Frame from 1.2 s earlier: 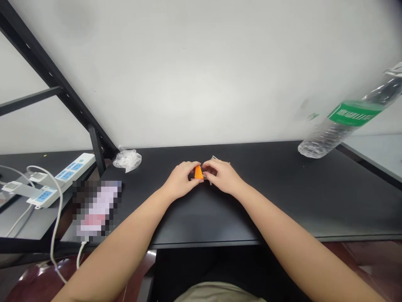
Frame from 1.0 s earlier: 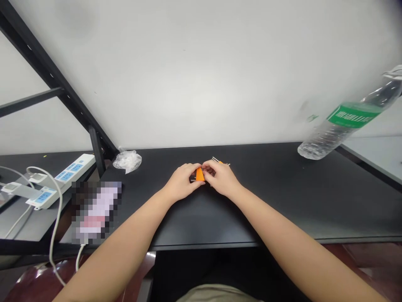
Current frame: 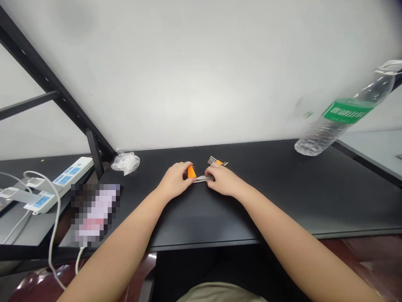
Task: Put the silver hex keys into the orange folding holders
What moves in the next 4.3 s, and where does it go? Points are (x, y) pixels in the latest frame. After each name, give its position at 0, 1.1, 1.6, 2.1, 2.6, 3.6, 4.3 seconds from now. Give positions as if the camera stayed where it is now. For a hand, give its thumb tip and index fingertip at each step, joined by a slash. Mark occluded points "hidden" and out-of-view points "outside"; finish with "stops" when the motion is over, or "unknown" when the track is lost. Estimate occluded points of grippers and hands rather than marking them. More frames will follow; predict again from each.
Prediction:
large silver hex key: hidden hidden (199, 182) (198, 186) (202, 171) (195, 179) (194, 179)
right hand: (210, 182)/(208, 180) (210, 181)/(211, 179) (209, 181)/(207, 180) (210, 185)/(206, 186) (213, 171)/(209, 174) (212, 183)/(212, 184) (214, 186)/(212, 185)

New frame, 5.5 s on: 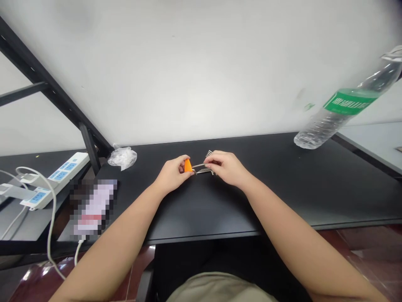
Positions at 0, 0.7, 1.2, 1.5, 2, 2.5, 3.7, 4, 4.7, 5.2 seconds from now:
left hand: (193, 173)/(192, 161) (193, 174)/(193, 162) (194, 175)/(194, 162) (194, 175)/(194, 163) (194, 175)/(194, 164) (194, 175)/(194, 163) (197, 180)/(196, 175) (197, 179)/(198, 168) (196, 179)/(198, 165) (194, 177)/(195, 165)
right hand: (208, 164)/(205, 167) (210, 174)/(210, 176) (211, 173)/(210, 174) (208, 174)/(207, 173) (209, 173)/(210, 172) (211, 172)/(209, 173) (202, 173)/(196, 175) (203, 171)/(201, 176) (210, 169)/(209, 170) (212, 170)/(210, 172)

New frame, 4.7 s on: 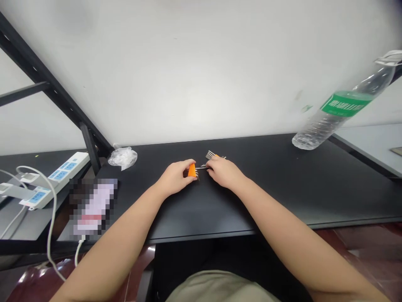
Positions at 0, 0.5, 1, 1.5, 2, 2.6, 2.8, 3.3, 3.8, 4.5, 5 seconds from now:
right hand: (210, 170)/(209, 171) (212, 170)/(210, 172) (209, 166)/(206, 170) (203, 172)/(196, 171) (211, 168)/(211, 171) (214, 171)/(213, 173) (211, 170)/(208, 171) (208, 167)/(205, 172) (208, 166)/(205, 170) (203, 169)/(198, 172) (216, 176)/(217, 177)

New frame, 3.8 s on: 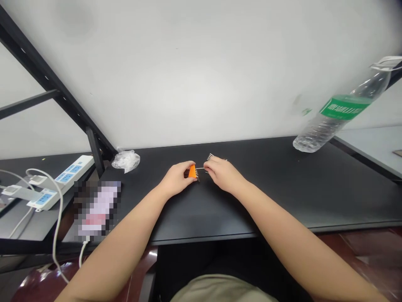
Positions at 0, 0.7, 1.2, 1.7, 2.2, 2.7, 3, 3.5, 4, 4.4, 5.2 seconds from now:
orange hex key holder: (192, 172) (196, 174) (195, 173) (196, 173) (195, 174) (198, 177) (197, 175) (196, 174) (196, 174) (195, 175) (194, 177)
thin silver hex key: hidden hidden (210, 173) (202, 166) (202, 169) hidden hidden hidden hidden hidden hidden
tiny silver hex key: hidden hidden hidden hidden hidden hidden (209, 168) (209, 170) (202, 168) (200, 169) hidden
left hand: (196, 179)/(198, 166) (201, 182)/(202, 171) (198, 179)/(202, 164) (199, 181)/(199, 162) (199, 183)/(199, 168) (203, 185)/(202, 176) (200, 181)/(203, 169) (199, 183)/(199, 163) (198, 182)/(198, 168) (198, 182)/(199, 171) (199, 183)/(200, 173)
right hand: (209, 168)/(206, 172) (204, 171)/(200, 174) (218, 178)/(219, 179) (211, 169)/(209, 172) (210, 171)/(206, 175) (207, 176)/(200, 173) (215, 168)/(213, 168) (216, 172)/(215, 173) (210, 173)/(209, 175) (210, 172)/(205, 176) (220, 166)/(216, 162)

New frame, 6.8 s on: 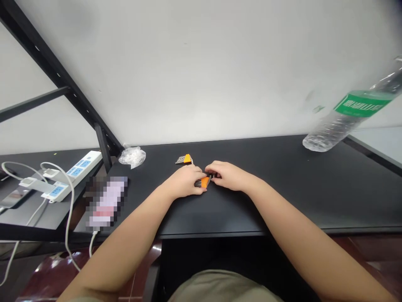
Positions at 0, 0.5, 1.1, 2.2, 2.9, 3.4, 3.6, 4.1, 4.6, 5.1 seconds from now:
orange hex key holder: (205, 182) (202, 172) (202, 168) (206, 172) (205, 177) (205, 178) (206, 175) (204, 171) (205, 177) (208, 177)
bunch of silver hex keys: (199, 183) (206, 172) (207, 168) (212, 167) (221, 168) (222, 167) stops
left hand: (206, 190)/(208, 183) (201, 170)/(203, 173) (207, 175)/(207, 160) (210, 179)/(200, 179) (207, 184)/(197, 182) (207, 185)/(196, 182) (207, 183)/(197, 181) (204, 177)/(204, 172) (208, 182)/(199, 180) (209, 183)/(200, 180)
right hand: (215, 179)/(206, 176) (210, 177)/(202, 170) (206, 172)/(203, 164) (211, 154)/(217, 166) (220, 155)/(225, 162) (226, 153)/(228, 158) (230, 159)/(228, 159) (234, 177)/(232, 174) (232, 180)/(231, 180) (229, 185)/(226, 185)

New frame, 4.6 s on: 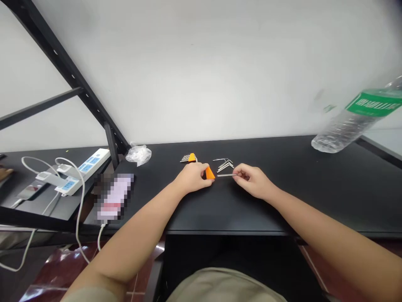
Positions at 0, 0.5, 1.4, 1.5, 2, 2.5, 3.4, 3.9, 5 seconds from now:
large silver hex key: (226, 175) (223, 179) (225, 175) (224, 176) (222, 178) (221, 180) (212, 176) (210, 172) (217, 179)
left hand: (212, 181)/(204, 178) (213, 181)/(205, 178) (211, 180)/(202, 177) (211, 180)/(202, 177) (210, 182)/(203, 179) (209, 183)/(203, 179) (210, 177)/(212, 168) (209, 173)/(208, 164) (212, 181)/(214, 169)
right hand: (237, 179)/(236, 179) (233, 183)/(231, 184) (237, 179)/(235, 180) (236, 180)/(234, 181) (235, 179)/(229, 178) (230, 181)/(236, 188) (225, 171)/(219, 168) (228, 168)/(227, 172) (220, 171)/(214, 177)

